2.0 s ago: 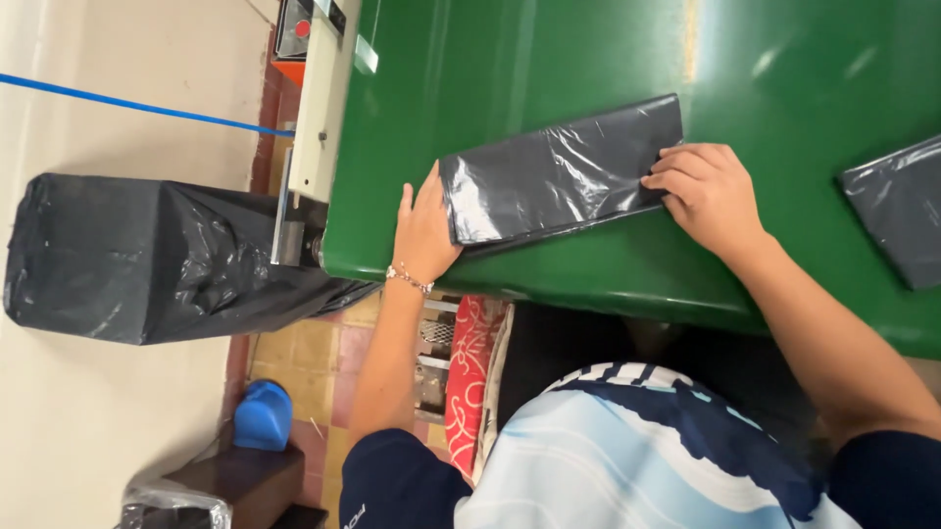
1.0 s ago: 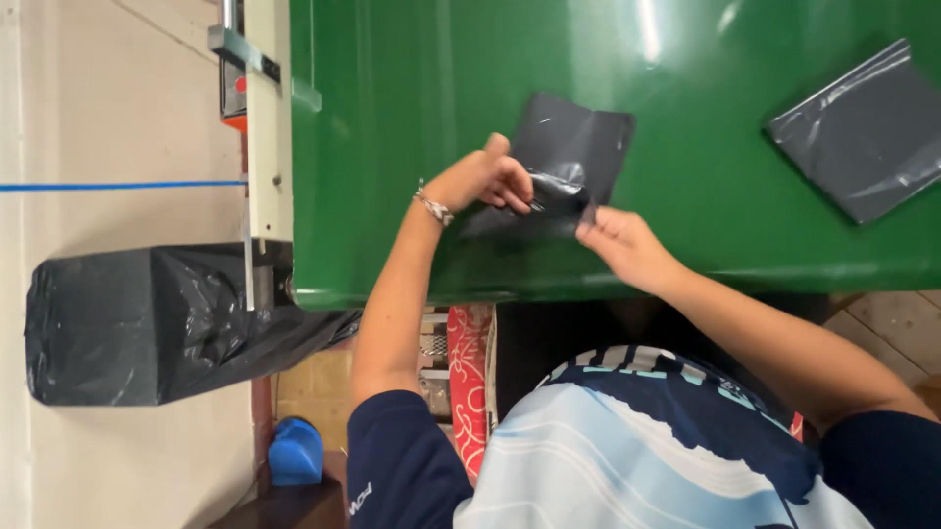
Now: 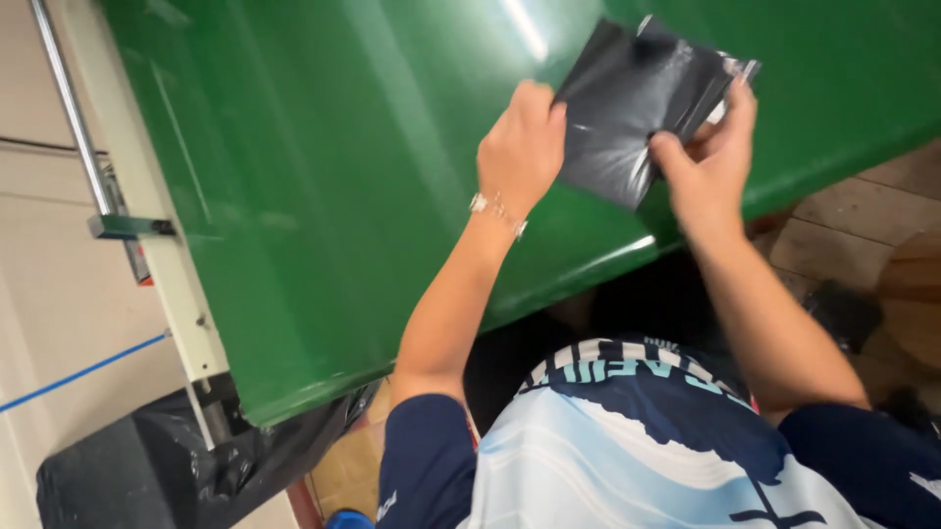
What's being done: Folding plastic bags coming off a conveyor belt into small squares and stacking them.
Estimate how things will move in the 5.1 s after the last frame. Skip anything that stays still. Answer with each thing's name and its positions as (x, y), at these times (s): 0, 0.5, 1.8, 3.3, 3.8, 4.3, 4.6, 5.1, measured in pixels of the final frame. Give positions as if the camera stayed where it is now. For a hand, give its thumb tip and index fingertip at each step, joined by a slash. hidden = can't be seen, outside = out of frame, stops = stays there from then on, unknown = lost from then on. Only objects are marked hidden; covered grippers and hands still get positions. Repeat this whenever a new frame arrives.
black plastic bag: (625, 115) (693, 95) outside hidden hidden hidden hidden hidden
black plastic bag: (713, 81) (656, 118) outside hidden hidden hidden hidden hidden
black plastic bag: hidden hidden hidden outside (666, 78) (668, 80) (613, 138) (574, 105)
left hand: (560, 111)/(545, 107) (641, 74)/(611, 71) (724, 327)/(724, 335) (686, 324)/(681, 320) (666, 276)/(671, 233) (615, 254)/(634, 255) (560, 325)/(560, 315) (453, 80)/(438, 99)
right hand: (650, 140)/(709, 80) (718, 118)/(795, 48) outside outside (817, 131)/(906, 93) (844, 121)/(877, 75) (854, 237)/(806, 186) (646, 4)/(669, 7)

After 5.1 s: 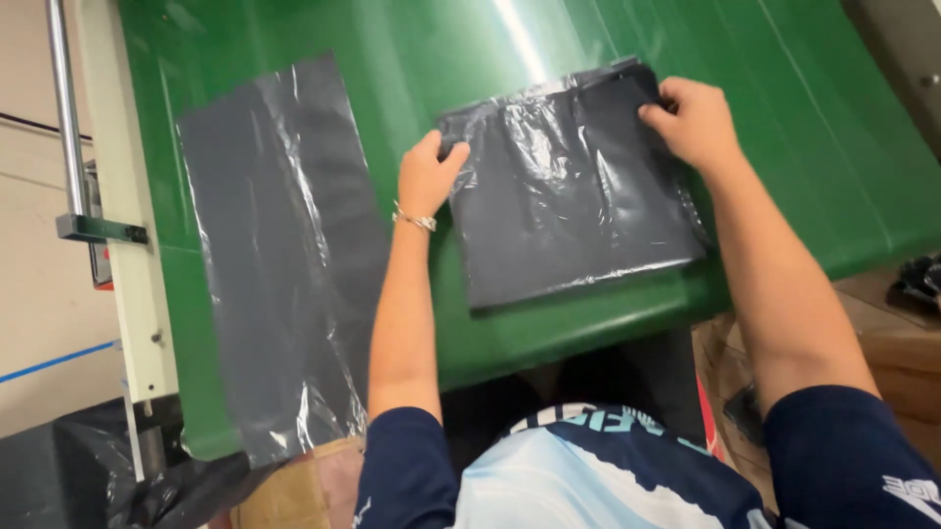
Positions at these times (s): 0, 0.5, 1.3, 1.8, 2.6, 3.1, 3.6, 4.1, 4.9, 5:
black plastic bag: (570, 188) (571, 184) (560, 213) (569, 235) (584, 222) (626, 222) (617, 218) stops
black plastic bag: (287, 257) (287, 257) (287, 257) (287, 257) (287, 257) (287, 257) (287, 257) (323, 298) (308, 296) (313, 298)
left hand: (461, 148)/(444, 163) (455, 138)/(444, 135) (497, 256)/(492, 209) (480, 250)/(471, 227) (519, 308)/(510, 305) (574, 196)/(559, 211) (528, 294)/(497, 254) (283, 424)/(275, 401) (231, 457)/(237, 460) (229, 470)/(245, 467)
right hand: (646, 111)/(665, 118) (623, 96)/(646, 67) (654, 191)/(649, 196) (626, 269)/(624, 220) (547, 308)/(535, 259) (648, 246)/(635, 239) (633, 313)/(637, 300) (417, 401)/(357, 381) (422, 338)/(409, 346) (450, 347)/(438, 349)

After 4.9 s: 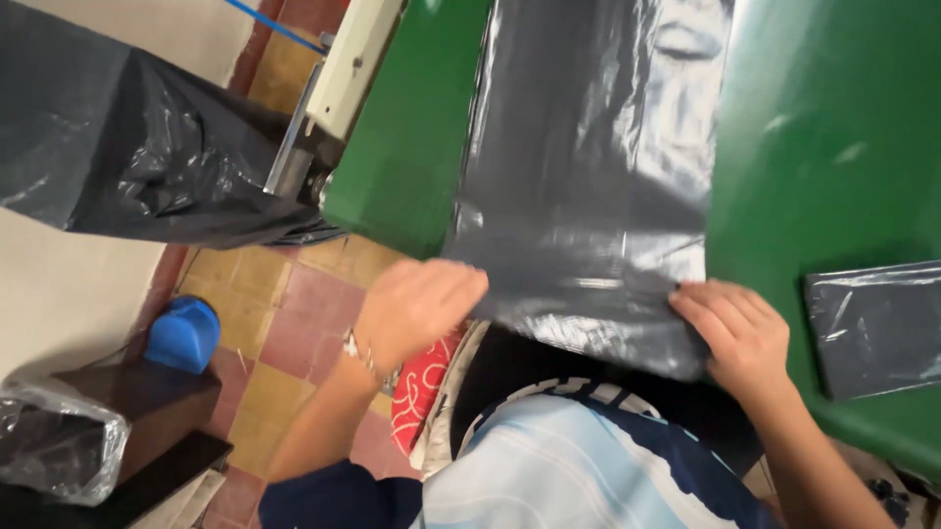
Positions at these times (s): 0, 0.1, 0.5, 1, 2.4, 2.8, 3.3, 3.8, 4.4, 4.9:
black plastic bag: (879, 329) (879, 329) (879, 329) (879, 329) (879, 329) (879, 329) (879, 329) (879, 329) (897, 356) (913, 371)
black plastic bag: (591, 169) (593, 174) (607, 134) (600, 121) (602, 165) (648, 215) (634, 186) (764, 252) (898, 340) (908, 356)
left hand: (462, 273)/(475, 282) (457, 284)/(486, 297) (519, 42)/(512, 51) (517, 33)/outside (514, 224)/(509, 211) (626, 248)/(605, 256) (608, 161)/(579, 163) (775, 250)/(769, 227) (900, 293)/(879, 268) (939, 326)/(936, 310)
right hand: (705, 306)/(675, 299) (704, 328)/(688, 320) (755, 99)/(764, 95) (696, 31)/outside (675, 229)/(668, 196) (614, 295)/(598, 280) (663, 224)/(656, 206) (772, 291)/(824, 274) (938, 383)/outside outside

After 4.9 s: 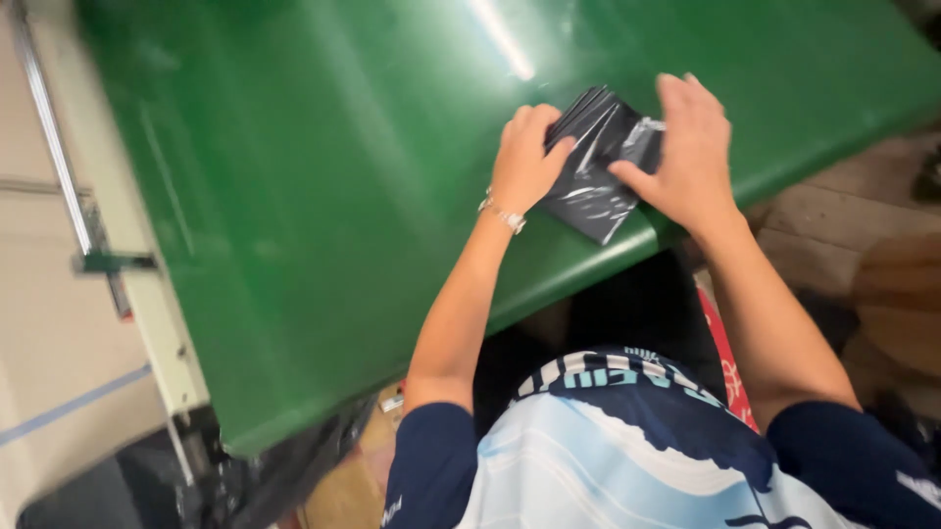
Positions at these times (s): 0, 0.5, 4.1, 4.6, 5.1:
black plastic bag: (603, 173) outside hidden hidden hidden
black plastic bag: (603, 162) outside hidden hidden hidden
left hand: (571, 139)/(562, 130) (638, 240)/(630, 217) unknown
right hand: (612, 166)/(661, 81) outside unknown

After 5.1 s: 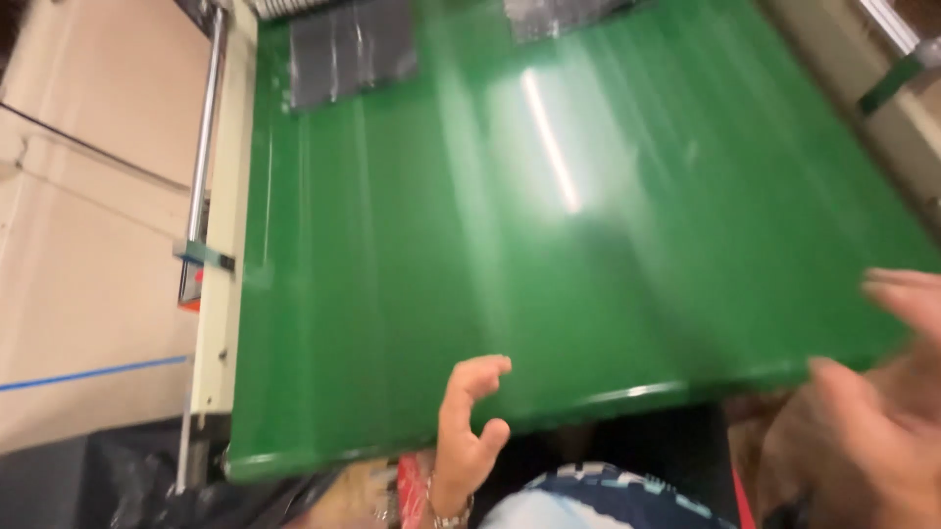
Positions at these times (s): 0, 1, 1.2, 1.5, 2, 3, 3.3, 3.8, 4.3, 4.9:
black plastic bag: (566, 15) (659, 215) (665, 215) (667, 217) (624, 298) (617, 241) (615, 240) (604, 265) (602, 280) (597, 280)
left hand: (505, 419)/(504, 373) (648, 406)/(655, 346) (647, 402)/(652, 358) (636, 373)/(642, 371) (554, 434)/(545, 437) (524, 215)/(516, 200) (588, 250)/(582, 230) (568, 285)/(563, 249) (507, 271)/(505, 246) (543, 320)/(522, 262)
right hand: (784, 324)/(832, 277) (768, 287)/(833, 290) (775, 296)/(819, 306) (807, 300)/(823, 279) (810, 414)/(779, 396) (702, 178)/(711, 171) (668, 190)/(692, 154) (685, 244)/(683, 228) (677, 318)/(668, 284) (623, 283)/(648, 234)

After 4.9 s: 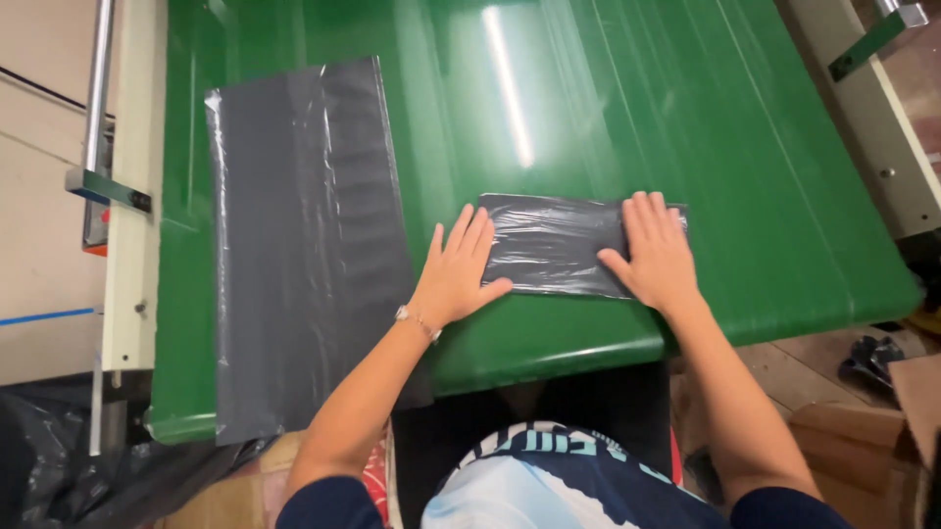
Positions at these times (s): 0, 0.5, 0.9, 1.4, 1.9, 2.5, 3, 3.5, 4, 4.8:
black plastic bag: (576, 247) (605, 264) (632, 259) (638, 245) (625, 246) stops
black plastic bag: (309, 247) (309, 247) (309, 247) (309, 247) (309, 247) (314, 247) (298, 270) (339, 300) (362, 225) (364, 227)
left hand: (517, 287)/(497, 225) (570, 307)/(552, 304) (593, 231)/(575, 237) (596, 232)/(581, 226) (452, 418)/(425, 344) (256, 395)/(252, 385) (226, 420)/(226, 403) (271, 427)/(266, 420) (221, 226)/(211, 224) (349, 264)/(332, 238)
right hand: (600, 250)/(630, 199) (556, 338)/(546, 317) (655, 286)/(647, 275) (607, 272)/(609, 250) (541, 304)/(550, 237) (395, 407)/(342, 348) (391, 334)/(370, 335) (493, 353)/(474, 335) (387, 151)/(390, 154) (363, 152)/(371, 125)

